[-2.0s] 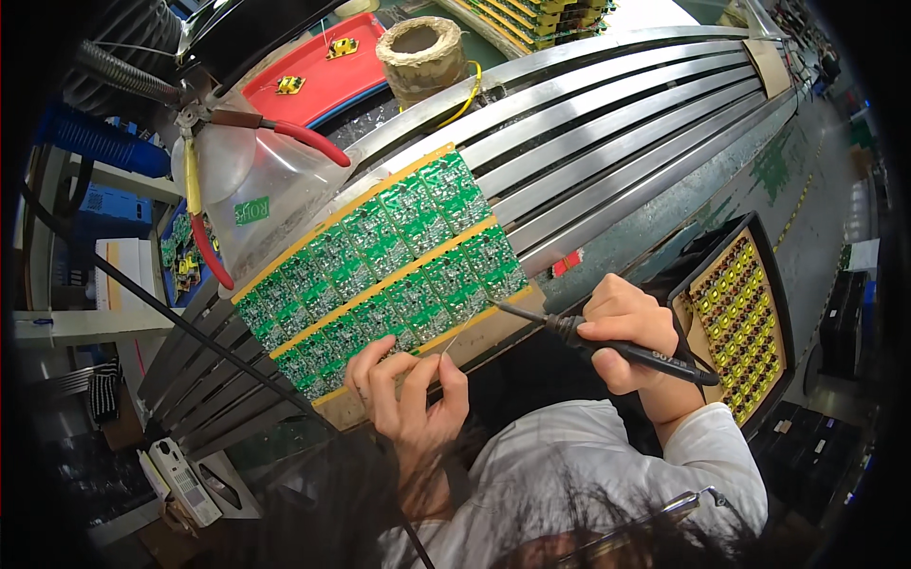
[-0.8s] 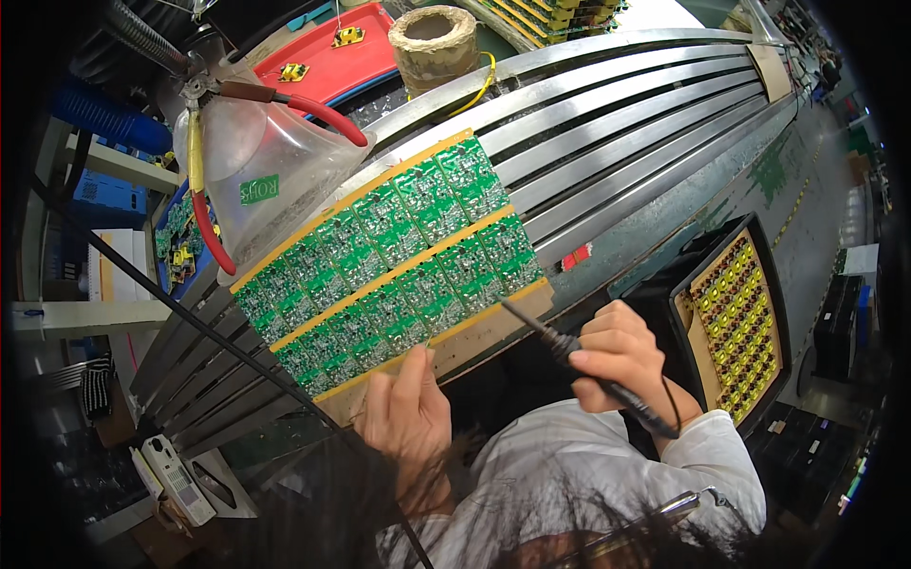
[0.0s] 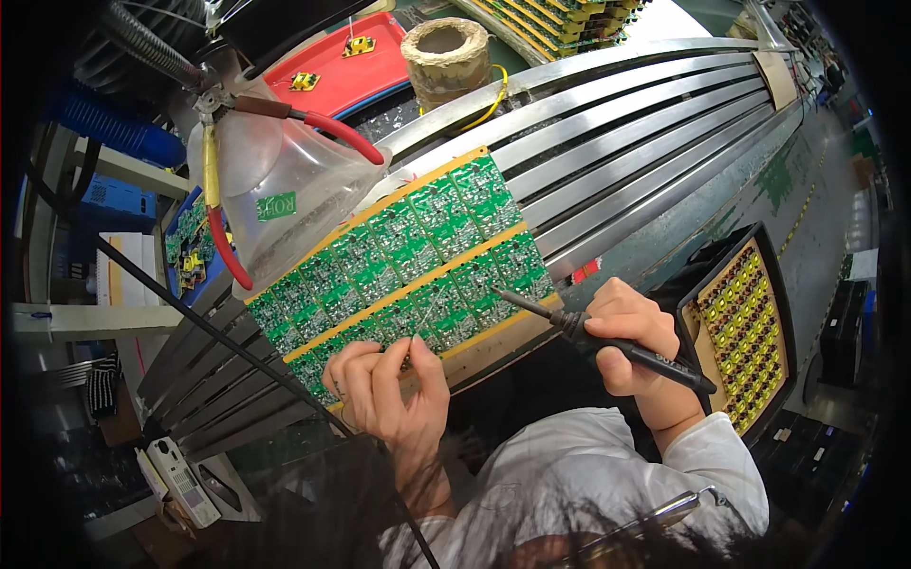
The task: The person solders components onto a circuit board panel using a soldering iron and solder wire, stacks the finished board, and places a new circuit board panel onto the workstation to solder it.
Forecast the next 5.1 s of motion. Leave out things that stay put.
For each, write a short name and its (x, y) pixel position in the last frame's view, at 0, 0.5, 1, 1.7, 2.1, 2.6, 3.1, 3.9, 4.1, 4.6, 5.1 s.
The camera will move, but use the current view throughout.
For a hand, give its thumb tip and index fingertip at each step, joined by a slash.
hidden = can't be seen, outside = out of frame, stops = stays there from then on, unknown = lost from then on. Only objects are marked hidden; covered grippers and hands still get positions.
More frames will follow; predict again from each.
black soldering iron: (604, 339) (570, 347) (561, 364) (580, 355) (552, 374) (535, 388) (553, 357) (551, 315) (548, 307) (523, 365) (512, 400)
thin solder wire: (424, 319) (439, 322) (441, 321) (429, 363) (418, 370) (412, 373) (414, 348) (352, 350) (360, 352) (379, 357) (394, 387)
left hand: (413, 343)/(413, 344) (417, 350)/(421, 350) (421, 344)/(425, 345) (413, 378)/(413, 380) (407, 384)/(406, 386) (402, 389)/(400, 390) (396, 368)/(395, 370) (343, 368)/(343, 372) (351, 372)/(347, 375) (369, 373)/(364, 377) (380, 400)/(375, 402)
right hand: (588, 351)/(580, 328) (548, 359)/(541, 336) (535, 369)/(529, 351) (565, 373)/(556, 350) (540, 390)/(525, 372) (522, 402)/(510, 387) (537, 369)/(527, 351) (541, 334)/(529, 305) (548, 326)/(535, 296) (525, 375)/(506, 349) (503, 411)/(488, 394)

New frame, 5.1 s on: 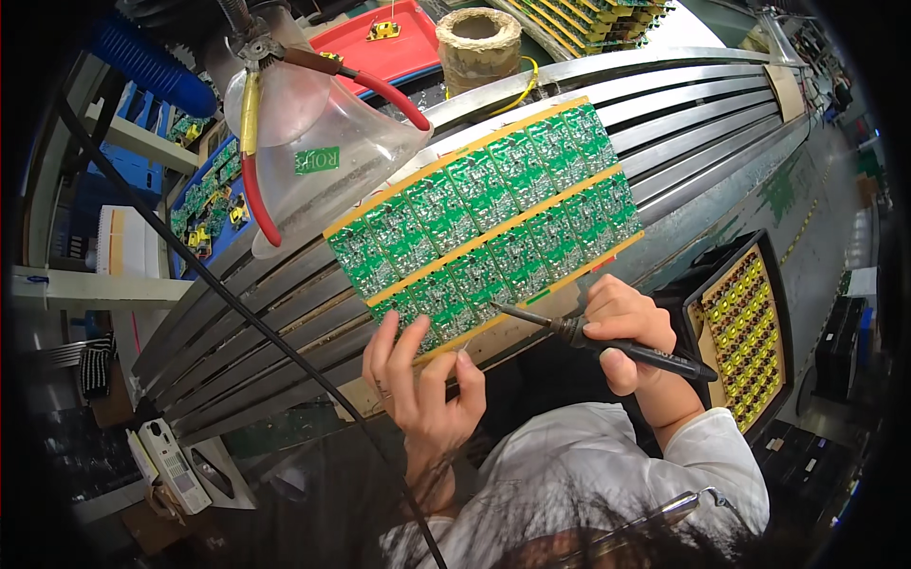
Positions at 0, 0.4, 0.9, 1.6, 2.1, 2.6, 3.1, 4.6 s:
black soldering iron: (604, 340) (598, 343) (600, 328) (576, 329) (553, 364) (541, 346) (534, 326) (559, 258)
thin solder wire: (470, 340) (474, 328) (440, 316) (425, 349) (417, 362) (406, 339) (383, 312) (409, 269)
left hand: (451, 355)/(449, 356) (460, 346)/(459, 344) (418, 348)/(419, 342) (413, 369)/(413, 368) (404, 380)/(402, 379) (390, 358)/(388, 360) (372, 338)/(367, 336) (396, 290)/(391, 289)
right hand: (594, 353)/(582, 334) (585, 357)/(576, 341) (589, 343)/(578, 324) (567, 345)/(553, 325) (541, 377)/(527, 361) (526, 360)/(513, 341) (522, 341)/(507, 320) (548, 278)/(532, 252)

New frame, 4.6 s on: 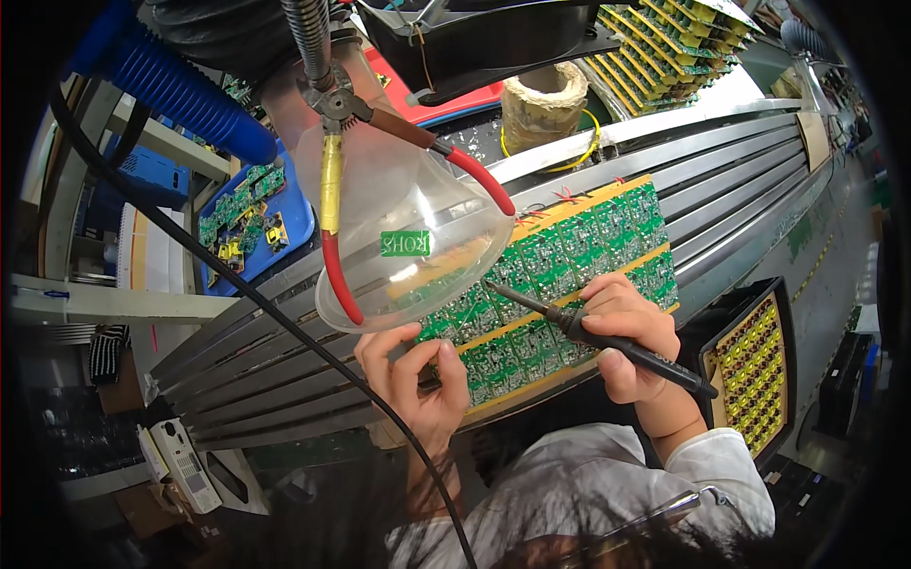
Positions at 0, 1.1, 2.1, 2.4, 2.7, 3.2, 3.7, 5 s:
black soldering iron: (601, 337) (645, 331) (660, 286) (670, 275) (674, 298) (665, 297) (669, 298) (607, 328)
thin solder wire: (455, 329) (494, 332) (477, 358) (480, 342) (493, 331) (500, 311) (495, 310) (427, 339)
green circuit board panel: (538, 310) (553, 300) (538, 313) (546, 303) (543, 307) (547, 301) (547, 304) (472, 339)
left hand: (441, 348)/(438, 347) (472, 355)/(474, 354) (470, 372)/(471, 371) (471, 358)/(472, 355) (483, 346)/(482, 344) (487, 334)/(489, 323) (482, 329)/(485, 326) (422, 355)/(419, 350)
right hand: (589, 354)/(578, 330) (638, 348)/(626, 324) (672, 303)/(650, 271) (681, 294)/(662, 263) (681, 323)/(666, 291) (655, 319)/(643, 289) (653, 319)/(644, 289) (579, 345)/(571, 313)

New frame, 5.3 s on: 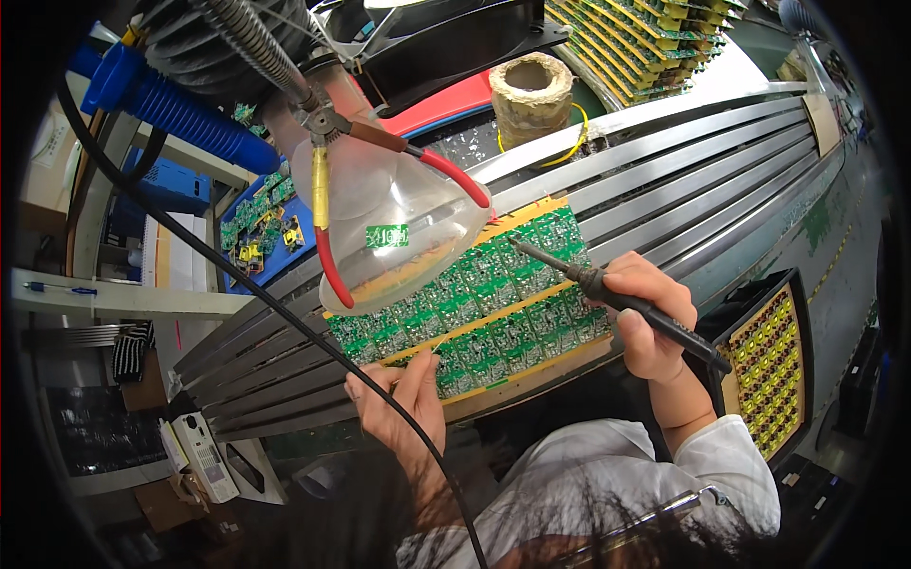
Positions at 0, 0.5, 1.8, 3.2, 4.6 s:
black soldering iron: (622, 300) (596, 320) (680, 229) (686, 284) (664, 336)
thin solder wire: (443, 343) (454, 303) (466, 303) (558, 272) (545, 301)
green circuit board panel: (470, 326) (470, 320) (477, 323) (492, 309) (477, 324)
left hand: (424, 360)/(421, 354) (436, 325)/(439, 322) (444, 338)/(446, 337) (526, 303)/(535, 295) (523, 331)/(528, 329)
right hand: (604, 322)/(595, 287) (571, 329)/(559, 300) (670, 252)/(662, 198) (676, 298)/(663, 269) (646, 348)/(642, 320)

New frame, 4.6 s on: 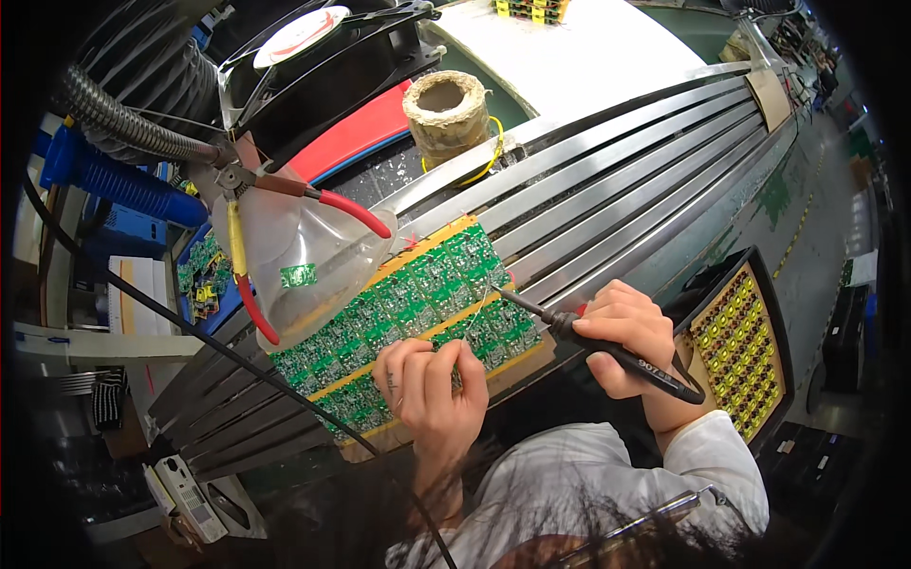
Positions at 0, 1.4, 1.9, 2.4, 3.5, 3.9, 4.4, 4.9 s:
black soldering iron: (598, 341) (530, 174) (514, 267) (454, 269) (599, 40) (560, 45) (592, 308) (576, 310)
thin solder wire: (474, 319) (385, 370) hidden hidden (421, 364) (432, 328) (459, 311) (452, 313)
green circuit board panel: (408, 347) (412, 338) (404, 340) (380, 362) (525, 12) (519, 52) (527, 56) (527, 56)
left hand: (456, 349)/(459, 348) (373, 398)/(371, 395) (313, 408)/(314, 406) (318, 440)/(317, 434) (409, 378)/(406, 371) (420, 347)/(425, 342) (432, 337)/(439, 336) (432, 341)/(437, 340)
right hand: (581, 355)/(570, 328) (520, 173)/(504, 141) (497, 339)/(500, 307) (498, 327)/(459, 305) (521, 61)/(584, 38) (514, 72)/(554, 50) (572, 309)/(555, 281) (563, 323)/(546, 299)

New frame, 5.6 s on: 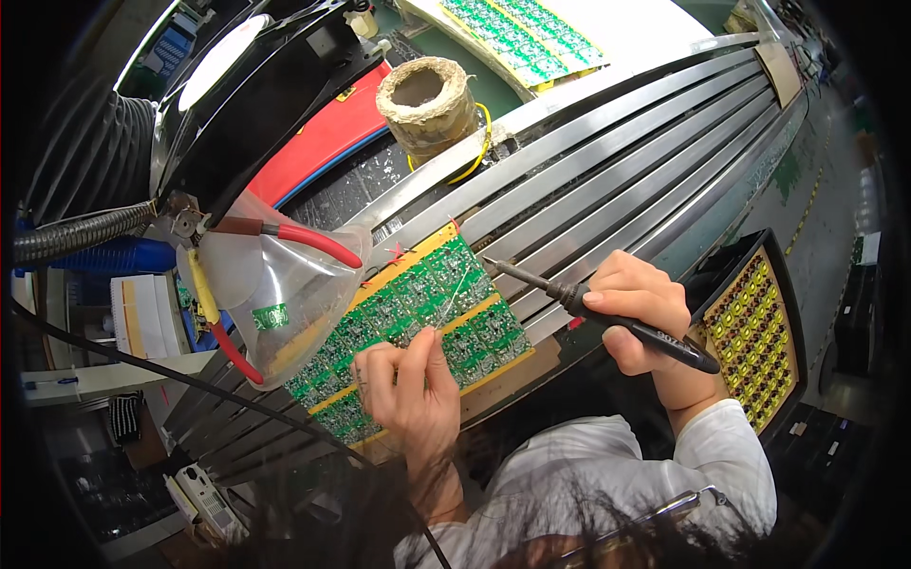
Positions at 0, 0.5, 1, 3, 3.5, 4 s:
black soldering iron: (605, 313) (597, 297) (575, 299) (533, 330) (549, 163) (586, 246)
thin solder wire: (451, 299) (448, 288) (433, 285) (406, 312) (402, 314) (422, 328)
left hand: (425, 340)/(427, 341) (425, 326)/(428, 326) (411, 327)/(414, 327) (395, 338)/(397, 335) (393, 342)/(393, 340) (408, 355)/(408, 353)
right hand: (595, 331)/(580, 302) (584, 315)/(570, 287) (553, 312)/(537, 283) (510, 337)/(490, 310) (520, 177)/(504, 137) (556, 243)/(542, 210)

